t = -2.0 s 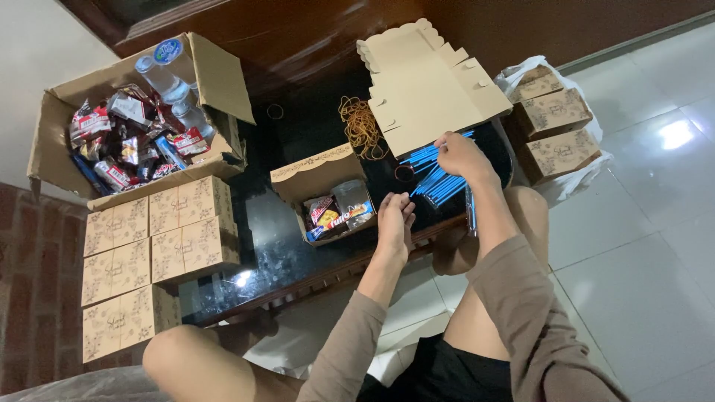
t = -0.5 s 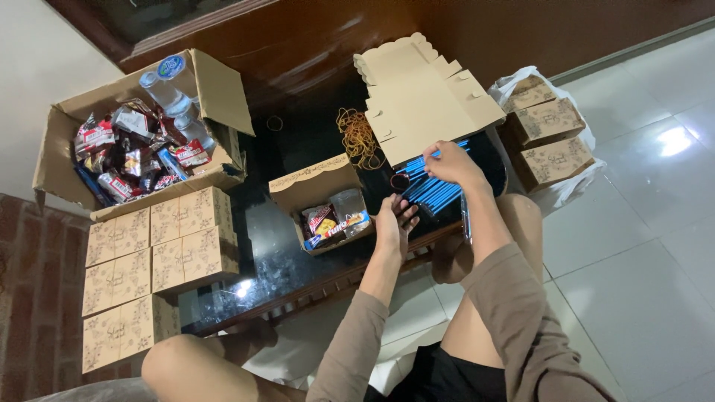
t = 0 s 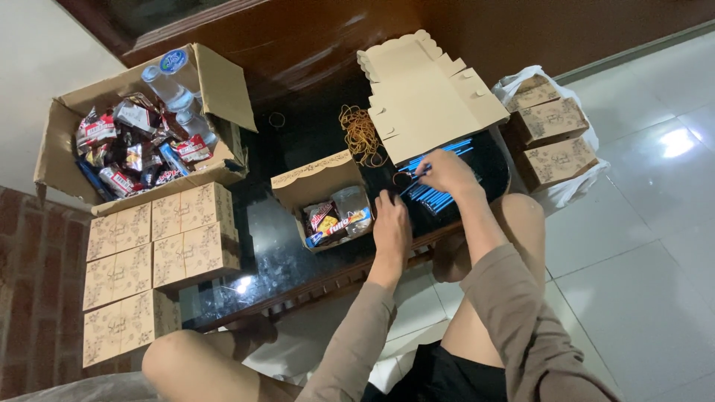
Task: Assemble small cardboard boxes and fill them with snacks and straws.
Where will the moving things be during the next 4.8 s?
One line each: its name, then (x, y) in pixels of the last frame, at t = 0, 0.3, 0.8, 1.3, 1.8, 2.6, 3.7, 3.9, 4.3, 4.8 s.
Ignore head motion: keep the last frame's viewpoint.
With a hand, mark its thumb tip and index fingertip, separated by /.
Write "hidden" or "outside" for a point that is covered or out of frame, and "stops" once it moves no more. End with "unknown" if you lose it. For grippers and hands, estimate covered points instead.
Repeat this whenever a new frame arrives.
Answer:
floral cardboard snack box: (328, 204) (328, 204) (328, 204) (328, 204) (328, 204) (328, 204) (328, 207) (330, 214) stops
blue straw: (410, 186) (407, 189) (412, 203) (407, 215) (361, 216) (330, 227) hidden hidden hidden hidden
left hand: (396, 212)/(394, 199) (398, 206)/(394, 204) (437, 230)/(408, 215) (400, 226)/(397, 229) (347, 229)/(345, 225) (305, 232)/(309, 236) (281, 216)/(277, 198) (280, 216)/(283, 200) (317, 264)/(306, 218) (332, 262)/(307, 228)
right hand: (419, 179)/(417, 177) (413, 189)/(409, 187) (416, 182)/(413, 182) (407, 219)/(400, 210) (379, 214)/(377, 213) (349, 216)/(363, 223) (369, 169)/(361, 165) (370, 165)/(356, 169) (353, 250)/(349, 201) (358, 251)/(359, 208)

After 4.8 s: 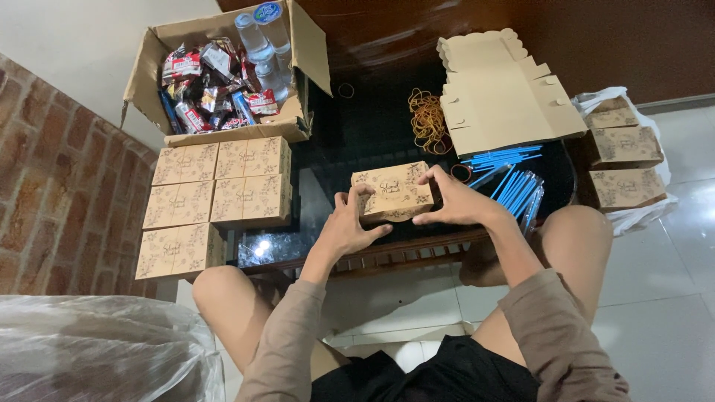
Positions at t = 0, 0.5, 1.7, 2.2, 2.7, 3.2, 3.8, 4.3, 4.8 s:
floral cardboard snack box: (392, 192) (381, 187) (374, 188) stops
yellow rubber band: hidden hidden hidden (443, 151) (448, 150) (413, 221) (404, 210) (421, 212) (431, 213)
left hand: (388, 232)/(369, 195) (399, 214)/(397, 189) (385, 219)/(375, 177) (393, 226)/(388, 185) (403, 225)/(391, 188) (411, 217)/(409, 210) (383, 199)/(404, 211) (403, 215)/(415, 231) (431, 236)/(418, 246)
right hand: (417, 226)/(423, 187) (399, 191)/(409, 181) (431, 180)/(430, 171) (440, 155)/(444, 156) (451, 145)/(451, 145) (407, 202)/(404, 209) (413, 214)/(409, 211) (424, 214)/(434, 211) (455, 138)/(442, 144)

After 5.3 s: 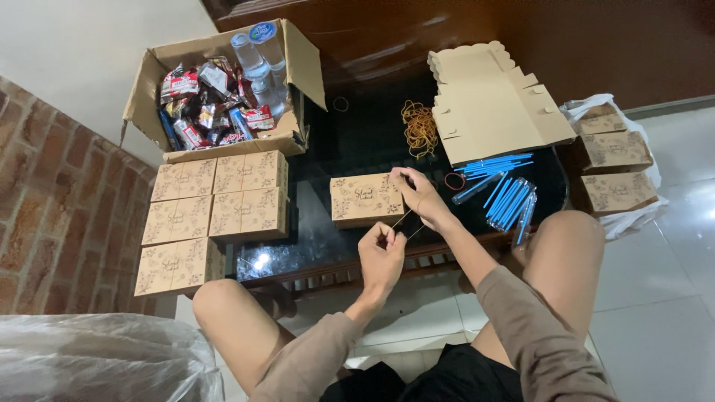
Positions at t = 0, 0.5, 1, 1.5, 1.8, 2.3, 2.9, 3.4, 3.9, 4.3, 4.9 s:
floral cardboard snack box: (366, 198) (368, 201) (368, 200) (365, 196) (372, 188) (359, 192) (367, 195) (369, 194) (377, 190) (381, 199) (389, 200)
yellow rubber band: (408, 226) (406, 227) (400, 230) (396, 229) (393, 229) (368, 206) (383, 194) (382, 194) (380, 194) (383, 201) (391, 196)
left hand: (401, 232)/(391, 245) (352, 228)/(393, 239) (335, 218)/(373, 232) (341, 195)/(365, 218) (347, 189)/(360, 205) (336, 185)/(353, 193) (359, 187)/(349, 186) (358, 189)/(351, 191) (365, 196)/(344, 173) (366, 201)/(360, 190) (372, 203)/(361, 208)
right hand: (387, 176)/(392, 172) (393, 182)/(411, 183) (382, 205)/(403, 199) (378, 200)/(398, 191) (381, 182)/(397, 181) (374, 193)/(382, 178) (395, 166)/(388, 183) (399, 176)/(396, 194) (403, 177)/(404, 185) (402, 184)/(409, 179) (422, 196)/(425, 205)

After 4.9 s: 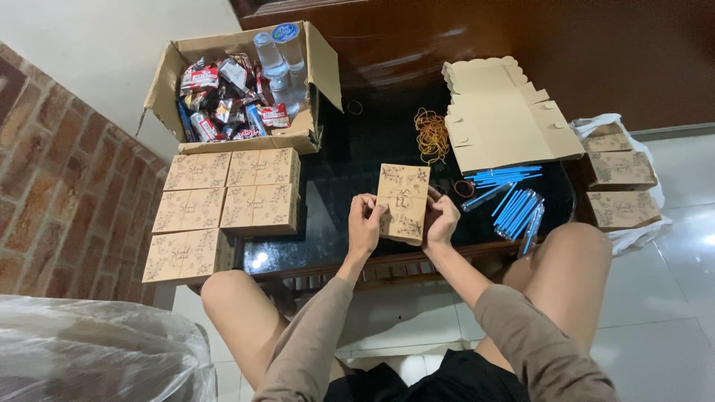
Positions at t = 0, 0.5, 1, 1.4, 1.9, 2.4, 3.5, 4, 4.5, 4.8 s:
floral cardboard snack box: (402, 202) (389, 205) (389, 205) (378, 208) (373, 210) (275, 170) (162, 155) (196, 164) stops
yellow rubber band: (402, 199) (390, 201) (390, 202) (378, 204) (367, 208) (259, 166) (141, 147) (176, 147) (211, 147) (211, 147)
left hand: (382, 205)/(371, 209) (374, 208)/(352, 207) (381, 205)/(357, 175) (350, 207)/(339, 203) (353, 222)/(336, 214) (241, 184)/(228, 174) (128, 164)/(125, 161) (278, 150)/(268, 130) (462, 181)/(454, 166) (465, 175)/(463, 162)
right hand: (433, 201)/(435, 210) (432, 191)/(418, 197) (386, 242)/(425, 223) (382, 226)/(426, 191) (388, 216)/(405, 203) (299, 179)/(309, 164) (173, 159)/(199, 148) (317, 189)/(311, 174) (474, 179)/(480, 157) (480, 171)/(489, 151)

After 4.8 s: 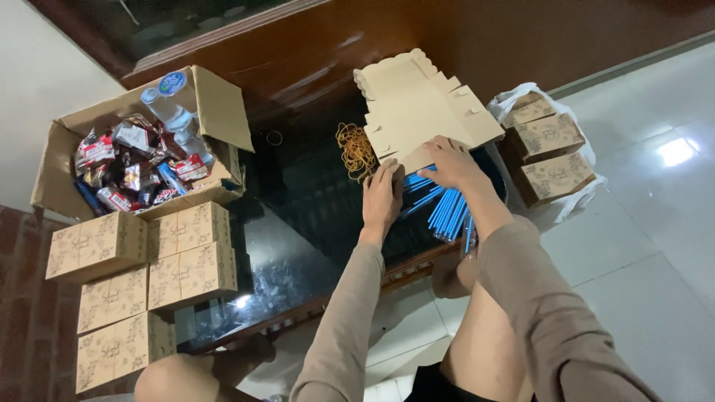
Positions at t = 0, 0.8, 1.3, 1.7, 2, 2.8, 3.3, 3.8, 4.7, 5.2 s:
flat cardboard box blank: (423, 112) (448, 112) (439, 107) (437, 101) (435, 100) (437, 103) (435, 99) (438, 85) (434, 103) (433, 102)
left hand: (401, 178)/(397, 165) (417, 169)/(410, 164) (411, 165)/(403, 158) (408, 163)/(394, 153) (407, 167)/(391, 150) (405, 173)/(402, 160) (416, 184)/(413, 160) (414, 184)/(411, 159) (415, 185)/(409, 163) (414, 182)/(408, 167)
right hand: (416, 171)/(423, 147) (438, 163)/(439, 147) (430, 162)/(432, 143) (433, 138)/(431, 139) (426, 137)/(431, 137) (439, 143)/(435, 144) (433, 129)/(433, 134) (463, 110)/(471, 120) (465, 123)/(461, 133) (472, 136)/(511, 130)

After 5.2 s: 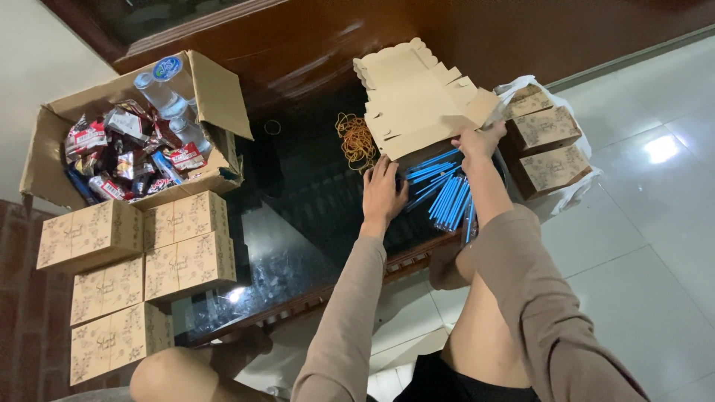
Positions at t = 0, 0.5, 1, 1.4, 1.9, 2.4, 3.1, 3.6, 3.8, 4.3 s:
flat cardboard box blank: (420, 99) (420, 101) (417, 101) (415, 90) (406, 104) (371, 122) (351, 108) (298, 196) (294, 216) (300, 202)
left hand: (405, 181)/(398, 166) (406, 182)/(400, 166) (407, 183)/(400, 162) (406, 183)/(400, 163) (408, 180)/(406, 164) (410, 176)/(403, 169) (375, 175)/(369, 158) (306, 261)/(299, 241) (311, 273)/(301, 250) (331, 271)/(315, 229)
right hand: (462, 132)/(500, 124) (454, 132)/(476, 112) (451, 125)/(480, 100) (448, 131)/(479, 84) (421, 143)/(425, 131) (424, 156)/(439, 98) (381, 153)/(369, 144) (338, 251)/(323, 246) (334, 263)/(325, 261) (333, 279)/(317, 243)

